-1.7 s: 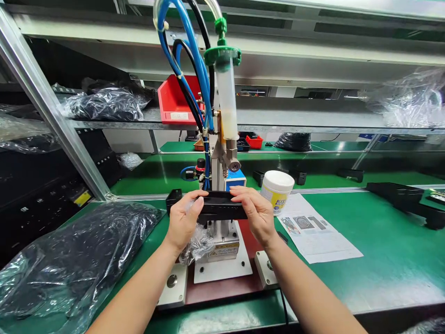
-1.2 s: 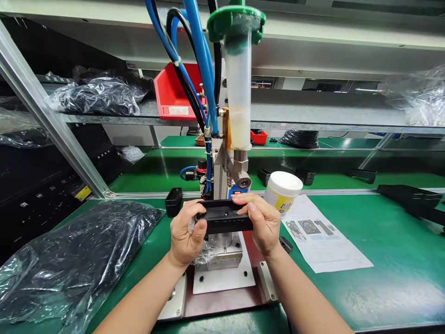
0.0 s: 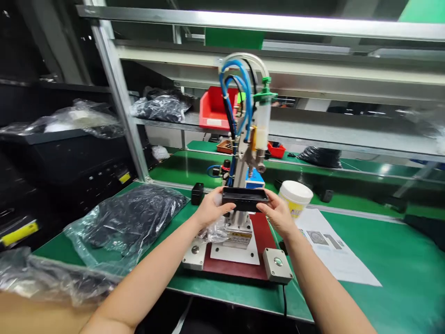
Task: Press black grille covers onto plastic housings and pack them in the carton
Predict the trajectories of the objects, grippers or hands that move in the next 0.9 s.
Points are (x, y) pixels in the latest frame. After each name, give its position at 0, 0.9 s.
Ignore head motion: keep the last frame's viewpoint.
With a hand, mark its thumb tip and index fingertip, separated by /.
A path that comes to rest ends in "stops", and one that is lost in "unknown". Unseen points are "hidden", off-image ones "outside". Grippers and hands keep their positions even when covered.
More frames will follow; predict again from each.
black rectangular plastic housing: (244, 199) (185, 211)
crumpled clear plastic bag: (217, 228) (164, 262)
left hand: (235, 204)/(230, 191) (172, 221)/(178, 213)
right hand: (256, 203)/(254, 189) (229, 234)/(230, 211)

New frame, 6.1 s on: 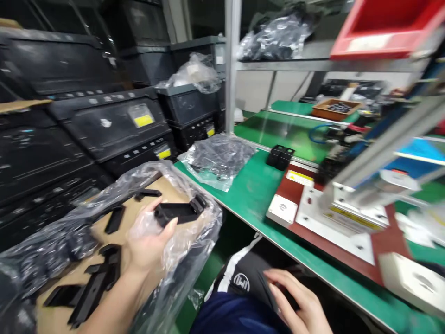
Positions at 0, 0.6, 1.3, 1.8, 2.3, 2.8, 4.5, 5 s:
black plastic cover with round hole: (178, 212) (314, 316) (308, 310) (300, 311) (341, 278) (441, 186) (406, 186) (406, 186)
crumpled clear plastic bag: (161, 239) outside outside (292, 326) (296, 313) (342, 193) (209, 178) (207, 177)
left hand: (172, 215)/(160, 200) outside/(348, 305) (294, 329)/(322, 300) unknown
right hand: (272, 292)/(265, 279) outside/(313, 279) (325, 326)/(320, 280) (350, 292)/(311, 285) (418, 327)/(386, 274) outside unknown

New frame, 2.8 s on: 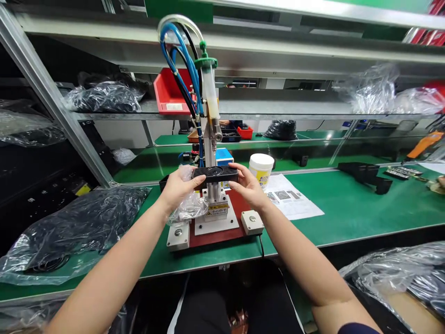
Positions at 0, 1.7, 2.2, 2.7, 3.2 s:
crumpled clear plastic bag: (188, 199) (78, 262) (75, 262) (94, 318) (175, 294)
left hand: (207, 177)/(199, 172) (88, 245)/(81, 253) (90, 241)/(82, 250) (110, 268)/(108, 269) (192, 260)/(194, 255)

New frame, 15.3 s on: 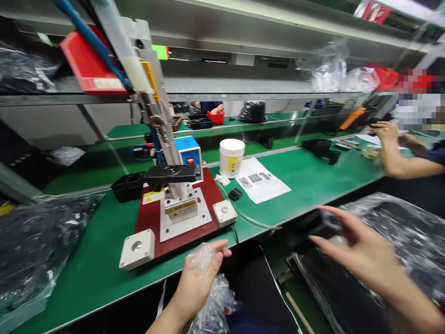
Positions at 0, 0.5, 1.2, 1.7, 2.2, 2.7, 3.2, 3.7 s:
black rectangular plastic housing: (318, 225) (192, 234) (164, 168) (163, 168) (162, 167) (162, 169) (159, 167) (164, 167)
crumpled clear plastic bag: (212, 292) (150, 284) (125, 197) (137, 195) (139, 195) (128, 199) (139, 194) (112, 217)
left hand: (218, 254)/(223, 245) (171, 251)/(168, 223) (140, 160)/(151, 162) (142, 162)/(151, 164) (139, 161)/(150, 164) (142, 161)/(150, 161) (138, 165)/(151, 169) (124, 174)/(124, 164)
right hand: (298, 243)/(300, 214) (204, 249)/(206, 210) (175, 168)/(176, 171) (181, 160)/(172, 167) (181, 162)/(174, 170) (180, 162)/(161, 158) (172, 161)/(162, 164) (178, 168)/(179, 146)

